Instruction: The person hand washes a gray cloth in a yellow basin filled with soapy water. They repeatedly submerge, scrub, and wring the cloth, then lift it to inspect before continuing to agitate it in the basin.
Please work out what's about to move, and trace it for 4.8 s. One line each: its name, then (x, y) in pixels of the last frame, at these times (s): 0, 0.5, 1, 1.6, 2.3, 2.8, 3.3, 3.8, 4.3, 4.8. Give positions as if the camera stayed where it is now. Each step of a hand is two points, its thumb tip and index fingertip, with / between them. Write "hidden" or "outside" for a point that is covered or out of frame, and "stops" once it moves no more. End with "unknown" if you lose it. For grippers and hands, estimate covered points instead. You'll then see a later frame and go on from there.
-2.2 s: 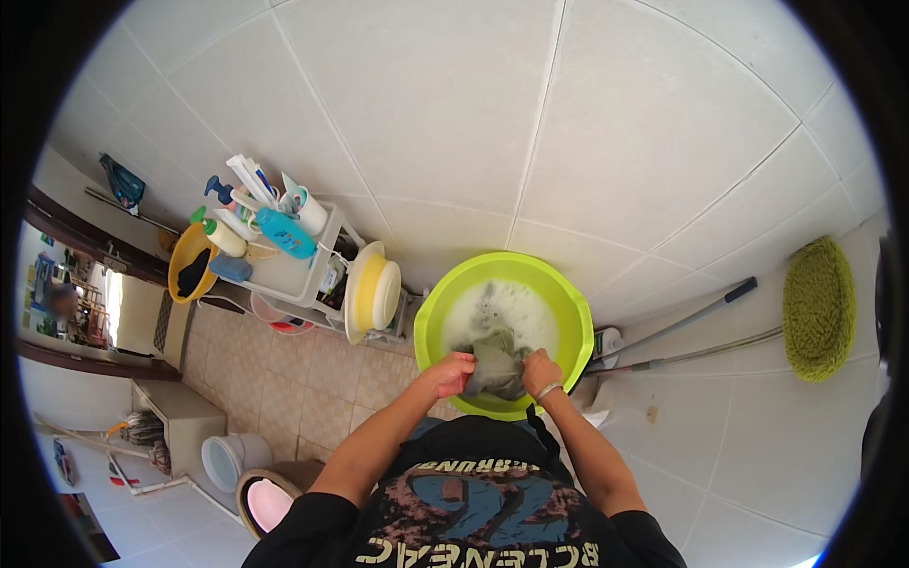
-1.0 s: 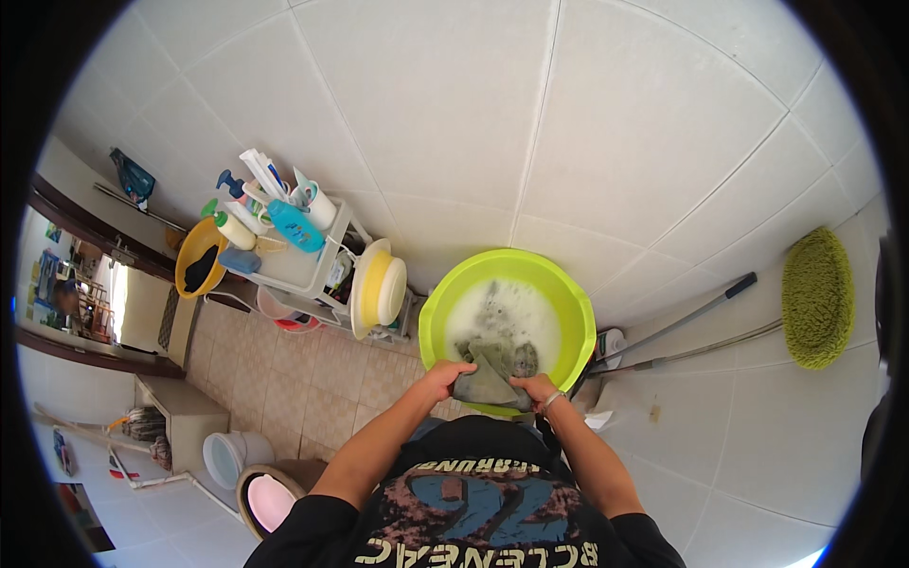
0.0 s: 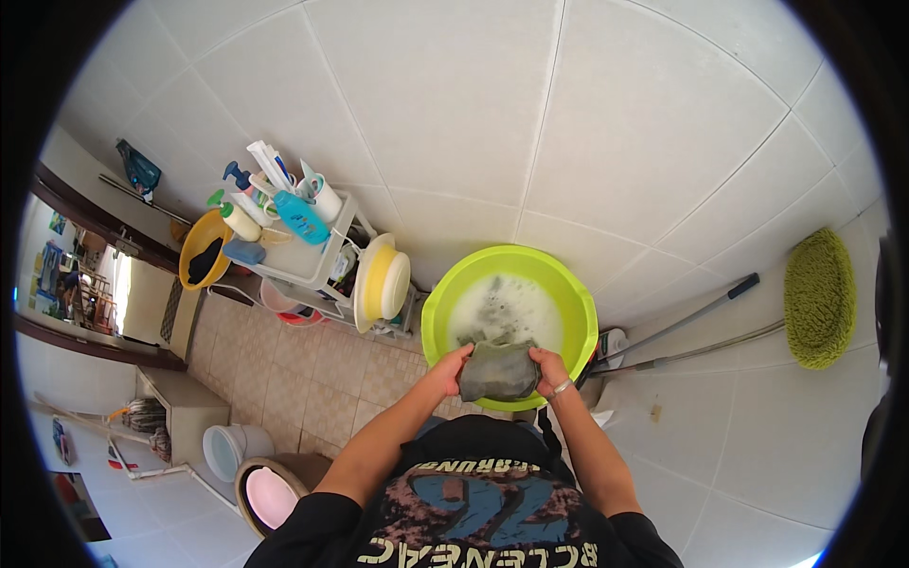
gray cloth: (500, 372) (496, 364) (496, 352) (506, 346) (501, 342) (497, 344) (496, 358) (493, 351) (498, 355) (489, 354)
left hand: (480, 351)/(488, 357) (471, 339)/(470, 335) (477, 372)/(469, 365) (480, 360)/(478, 352) (472, 337)/(470, 307) (468, 337)/(471, 335) (473, 352)/(471, 350) (471, 356)/(468, 349) (473, 369)/(471, 358) (456, 337)/(462, 336)
right hand: (529, 346)/(522, 351) (521, 342)/(520, 349) (514, 375)/(522, 372) (527, 324)/(522, 319) (542, 338)/(542, 326) (541, 337)/(540, 331) (531, 355)/(536, 362) (527, 351)/(537, 357) (527, 358)/(531, 358) (524, 338)/(523, 339)

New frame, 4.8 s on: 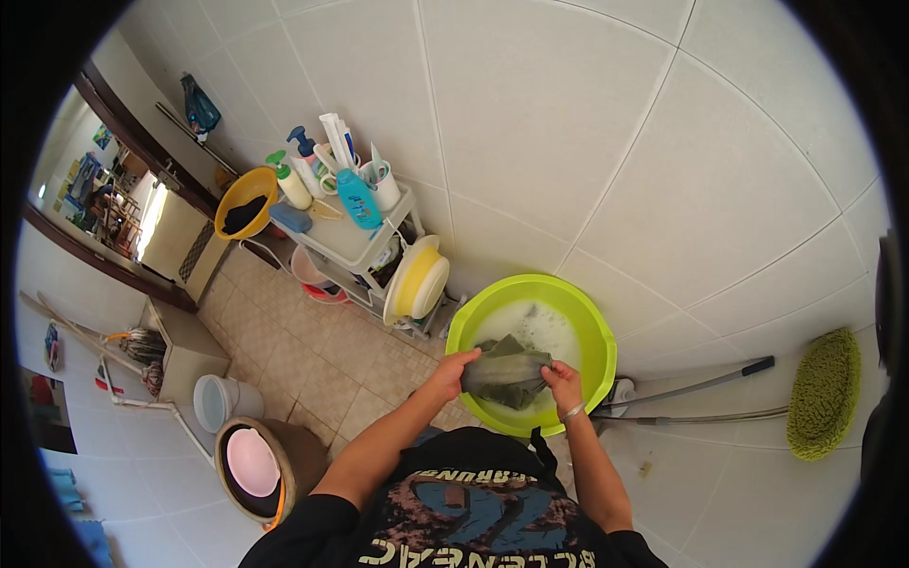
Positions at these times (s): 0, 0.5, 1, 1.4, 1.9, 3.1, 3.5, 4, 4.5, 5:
gray cloth: (506, 373) (500, 370) (509, 373) (509, 377) (513, 373) (522, 372) (512, 398) (514, 381) (514, 376) (509, 381)
left hand: (478, 350)/(483, 350) (482, 365)/(481, 363) (485, 374)/(484, 361) (483, 381)/(484, 365) (485, 383)/(488, 368) (520, 348)/(521, 333) (517, 354)/(515, 344) (506, 339)/(517, 340) (509, 340)/(505, 350) (519, 343)/(512, 341)
right hand: (543, 366)/(541, 366) (544, 378)/(551, 376) (546, 387)/(552, 385) (543, 391)/(551, 389) (542, 395)/(553, 394) (552, 345)/(559, 345) (536, 370)/(547, 367) (508, 339)/(520, 335) (543, 342)/(548, 350) (526, 347)/(532, 347)

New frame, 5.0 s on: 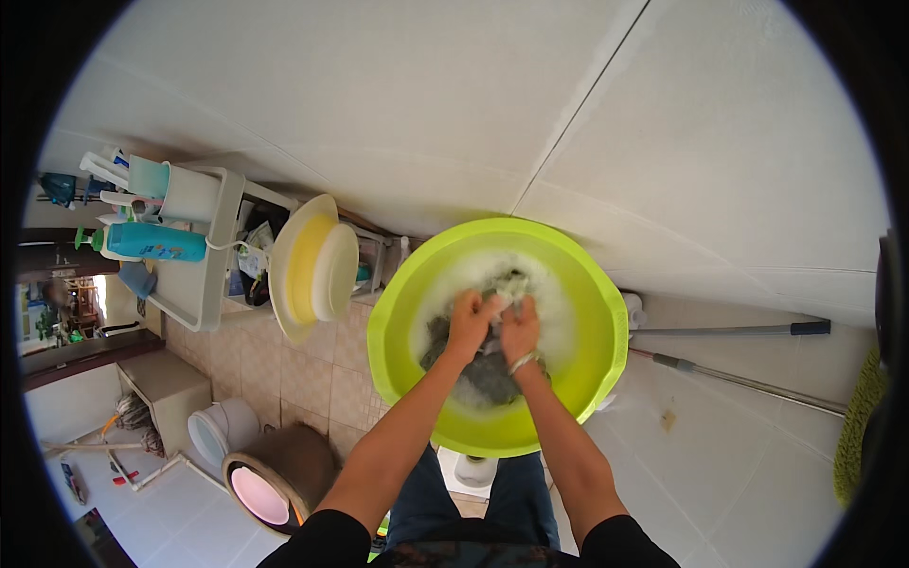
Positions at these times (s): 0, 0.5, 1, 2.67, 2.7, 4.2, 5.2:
left hand: (493, 301)/(484, 299) (485, 306)/(498, 307) (479, 314)/(471, 314) (477, 295)/(481, 299) (477, 296)/(483, 299) (473, 380)/(454, 383) (465, 413)/(458, 394)
right hand: (502, 308)/(511, 304) (465, 324)/(473, 332) (519, 308)/(532, 308) (479, 319)/(482, 317) (469, 330)/(474, 328) (528, 367)/(539, 362) (532, 367)/(540, 365)

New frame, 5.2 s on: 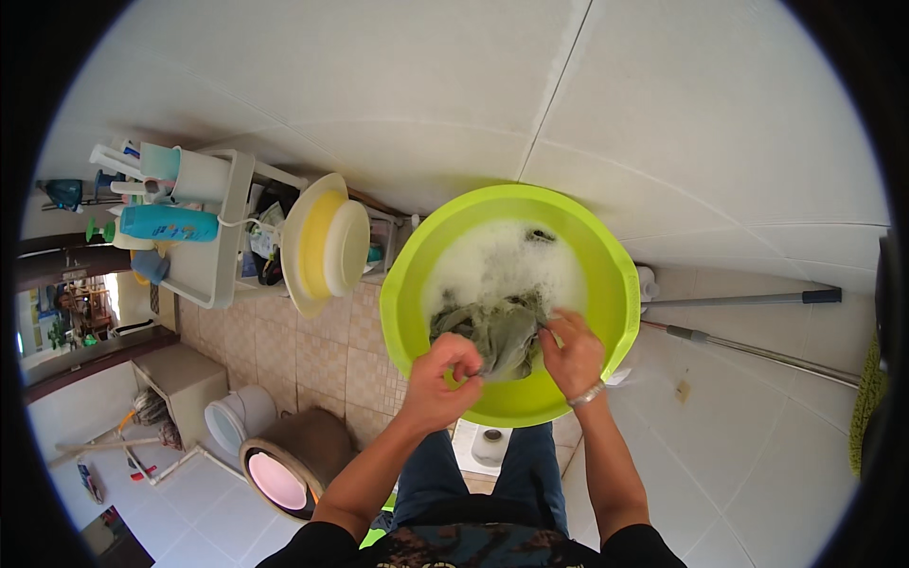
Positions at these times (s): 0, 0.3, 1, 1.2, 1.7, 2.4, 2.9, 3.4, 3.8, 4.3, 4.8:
gray cloth: (494, 335) (506, 313) (500, 306) (504, 324) (509, 316) (509, 306) (512, 323) (505, 328) (505, 311) (512, 324) (510, 344)
left hand: (478, 376)/(471, 355) (470, 280)/(463, 271) (494, 269)/(499, 268) (509, 278)/(514, 272) (496, 276)/(488, 281) (495, 273)/(511, 272) (500, 273)/(502, 289) (510, 272)/(510, 274) (501, 291)/(509, 300) (458, 297)/(446, 292) (478, 355)/(479, 352)
right hand: (544, 331)/(552, 330) (546, 276)/(549, 280) (477, 315)/(489, 311) (496, 296)/(506, 292) (548, 263)/(554, 273) (466, 318)/(483, 322) (543, 261)/(549, 269) (523, 281)/(536, 272) (482, 316)/(496, 320) (579, 310)/(590, 299) (521, 347)/(526, 332)

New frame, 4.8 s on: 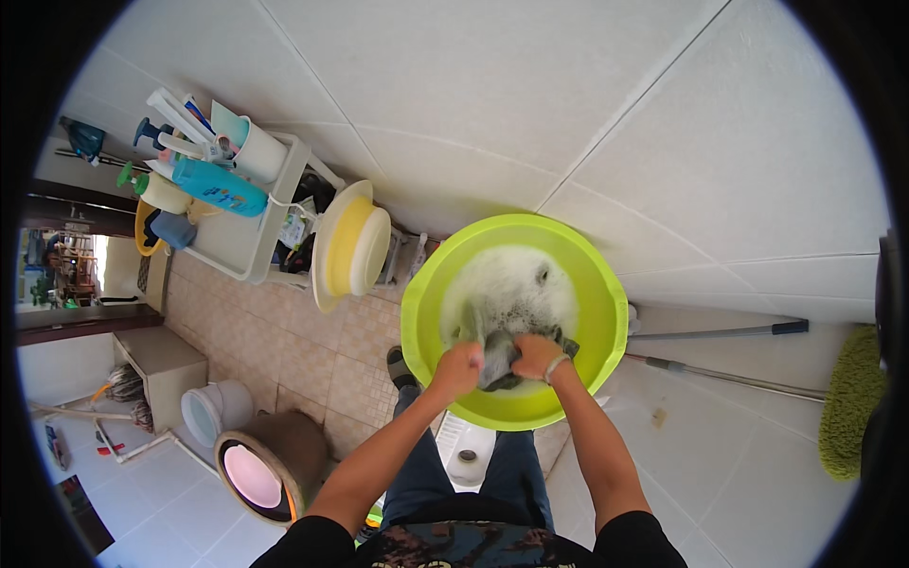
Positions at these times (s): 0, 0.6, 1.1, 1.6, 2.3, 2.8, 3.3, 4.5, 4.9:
gray cloth: (504, 358) (515, 355) (516, 355) (504, 357) (502, 346) (501, 332) (502, 344) stops
left hand: (475, 366)/(476, 362) (481, 346)/(470, 333) (495, 360)/(469, 369) (475, 363)/(486, 366) (457, 353)/(460, 344) (487, 288)/(476, 288) (491, 282)/(488, 280) (500, 286)/(495, 281) (500, 278)/(506, 286)
right hand: (514, 363)/(519, 350) (502, 373)/(521, 385) (538, 394)/(553, 404) (535, 379)/(539, 378) (547, 364)/(551, 351) (533, 293)/(540, 299) (486, 302)/(497, 299) (503, 298)/(511, 288) (496, 285)/(504, 295)

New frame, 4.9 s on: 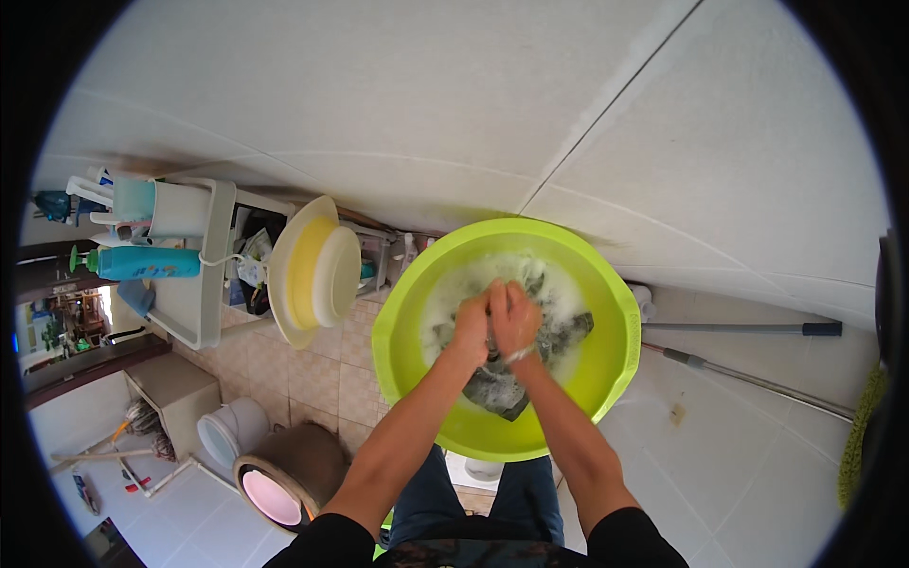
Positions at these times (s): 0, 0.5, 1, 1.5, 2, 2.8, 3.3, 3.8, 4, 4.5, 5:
gray cloth: (500, 362) (490, 350) (501, 338) (502, 363) (495, 355) (497, 362) (499, 367) (497, 369) (496, 366) (494, 349) (492, 358)
left hand: (485, 286)/(494, 293) (457, 288)/(460, 290) (470, 279)/(471, 283) (493, 299)/(502, 305) (458, 319)/(455, 316) (452, 371)/(446, 380) (472, 391)/(459, 378) (437, 365)/(440, 361) (453, 354)/(451, 356) (464, 301)/(457, 301) (483, 281)/(481, 288)
right hand: (479, 299)/(490, 308) (520, 287)/(527, 290) (451, 334)/(460, 330) (498, 295)/(503, 306) (544, 309)/(539, 306) (555, 400)/(546, 393) (519, 381)/(534, 373) (564, 362)/(564, 353) (545, 359)/(550, 351) (523, 303)/(548, 300) (492, 312)/(508, 302)

